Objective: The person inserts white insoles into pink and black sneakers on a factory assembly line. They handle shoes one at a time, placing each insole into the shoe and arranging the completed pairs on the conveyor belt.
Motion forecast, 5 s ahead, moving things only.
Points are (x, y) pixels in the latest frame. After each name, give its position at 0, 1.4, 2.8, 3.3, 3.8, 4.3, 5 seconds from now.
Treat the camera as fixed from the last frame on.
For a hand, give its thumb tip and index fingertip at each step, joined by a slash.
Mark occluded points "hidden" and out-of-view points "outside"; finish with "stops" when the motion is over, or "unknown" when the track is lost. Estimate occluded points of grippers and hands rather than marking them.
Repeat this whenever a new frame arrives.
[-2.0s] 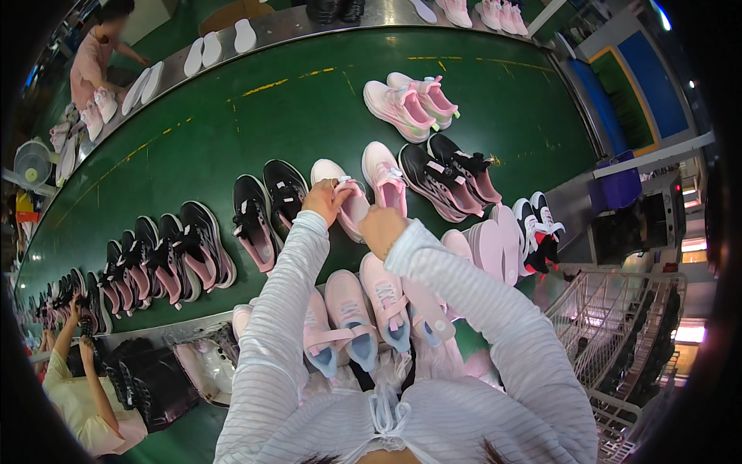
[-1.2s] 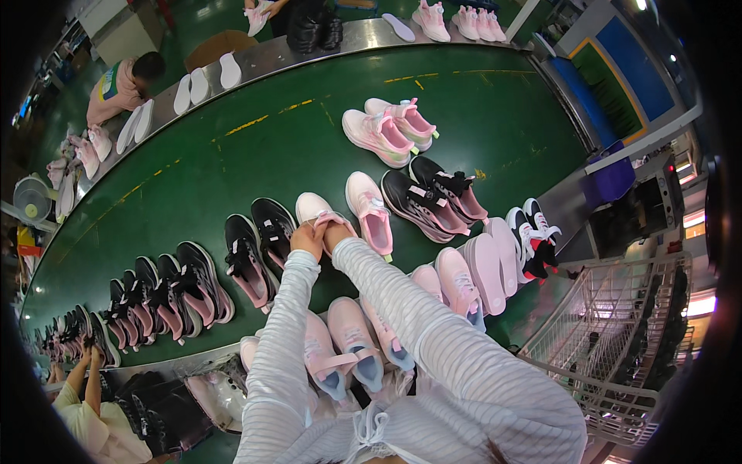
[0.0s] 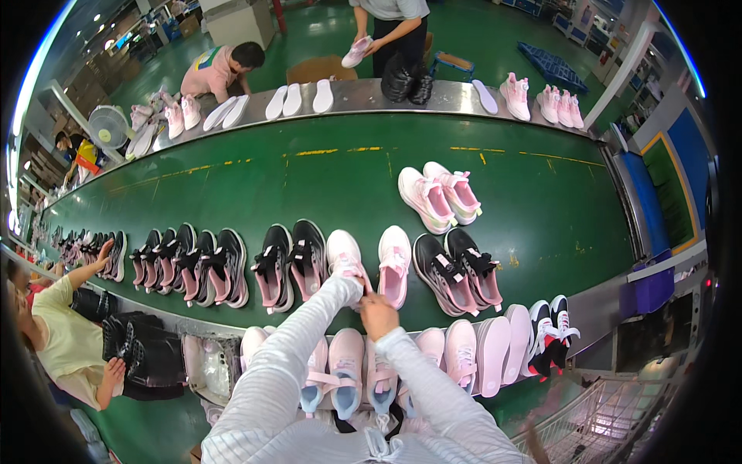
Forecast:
pair of pink sneakers with green heel tabs: (438, 196) (433, 200) (498, 240) stops
white insole: hidden (356, 350) (402, 316) (425, 304) (432, 301) (399, 283) hidden
left hand: (358, 290)/(352, 285) (355, 344)/(330, 311) (398, 325)/(399, 326) (390, 309)/(385, 301) (390, 266)/(382, 256) (392, 268)/(385, 264) (386, 274)/(381, 265)
right hand: (367, 309)/(368, 304) (440, 235)/(441, 211) (402, 342)/(424, 317) (430, 317)/(431, 316) (437, 299)/(434, 305) (397, 288)/(402, 290) (380, 278)/(382, 274)

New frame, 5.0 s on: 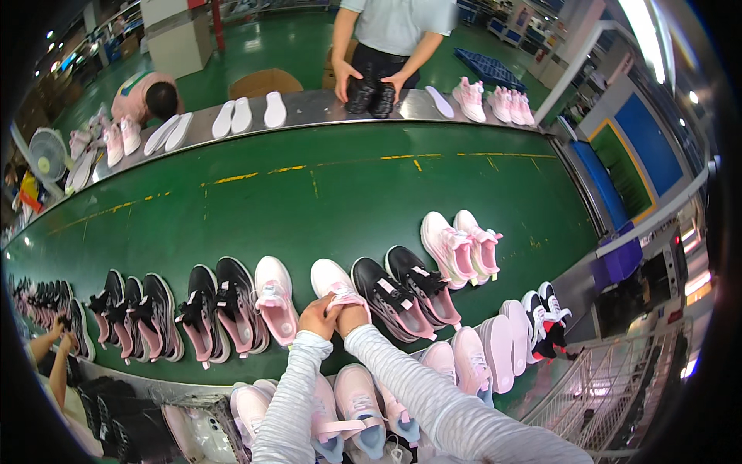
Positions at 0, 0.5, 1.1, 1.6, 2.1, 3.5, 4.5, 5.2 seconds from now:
pale pink sneaker: (339, 292) (333, 300) (332, 297) (331, 302) (308, 304) stops
black sneaker with pink lining: (390, 299) (390, 299) (390, 299) (390, 299) (375, 295) (361, 290) (334, 292) (333, 296)
white insole: (500, 353) (500, 353) (500, 353) (499, 347) (516, 324) hidden hidden hidden
left hand: (339, 306)/(332, 296) (337, 322)/(334, 313) (326, 338)/(325, 332) (348, 330)/(337, 320) (366, 285)/(361, 285) (350, 310)/(344, 293) (335, 329)/(329, 326) (307, 298)/(309, 296)
right hand: (332, 309)/(333, 304) (353, 350)/(352, 340) (359, 351)/(354, 345) (496, 358)/(514, 334) (509, 352)/(520, 332) (361, 326)/(360, 319) (398, 347)/(394, 342) (484, 246)/(484, 225)

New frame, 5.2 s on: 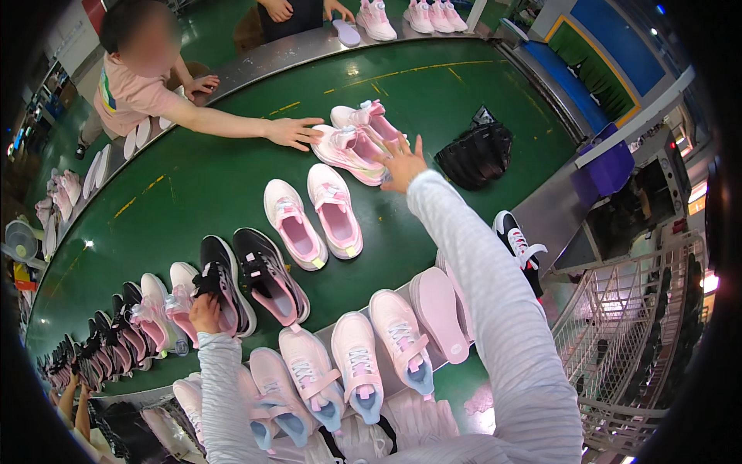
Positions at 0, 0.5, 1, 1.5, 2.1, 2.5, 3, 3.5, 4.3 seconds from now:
black sneaker with pink lining: (270, 277) (270, 277) (270, 277) (270, 277) (247, 278) (250, 267) (251, 267) (256, 276) (270, 272)
pair of pink sneakers with green heel tabs: (361, 143) (361, 145) (379, 179) stops
white insole: (453, 285) (453, 285) (467, 284) (475, 277) (308, 318) hidden hidden hidden hidden
left hand: (201, 294)/(205, 292) (195, 322)/(196, 324) (155, 438)/(158, 444) (175, 431)/(174, 428) (248, 269)/(245, 274) (258, 279)/(253, 269) (257, 283)/(252, 272) (262, 292)/(253, 278) (272, 304)/(273, 301)
right hand: (388, 182)/(380, 156) (366, 157)/(375, 142) (467, 271)/(478, 249) (474, 301)/(492, 265) (305, 319)/(308, 322) (277, 291)/(282, 291) (260, 287)/(259, 273) (288, 310)/(288, 297) (354, 237)/(359, 214)

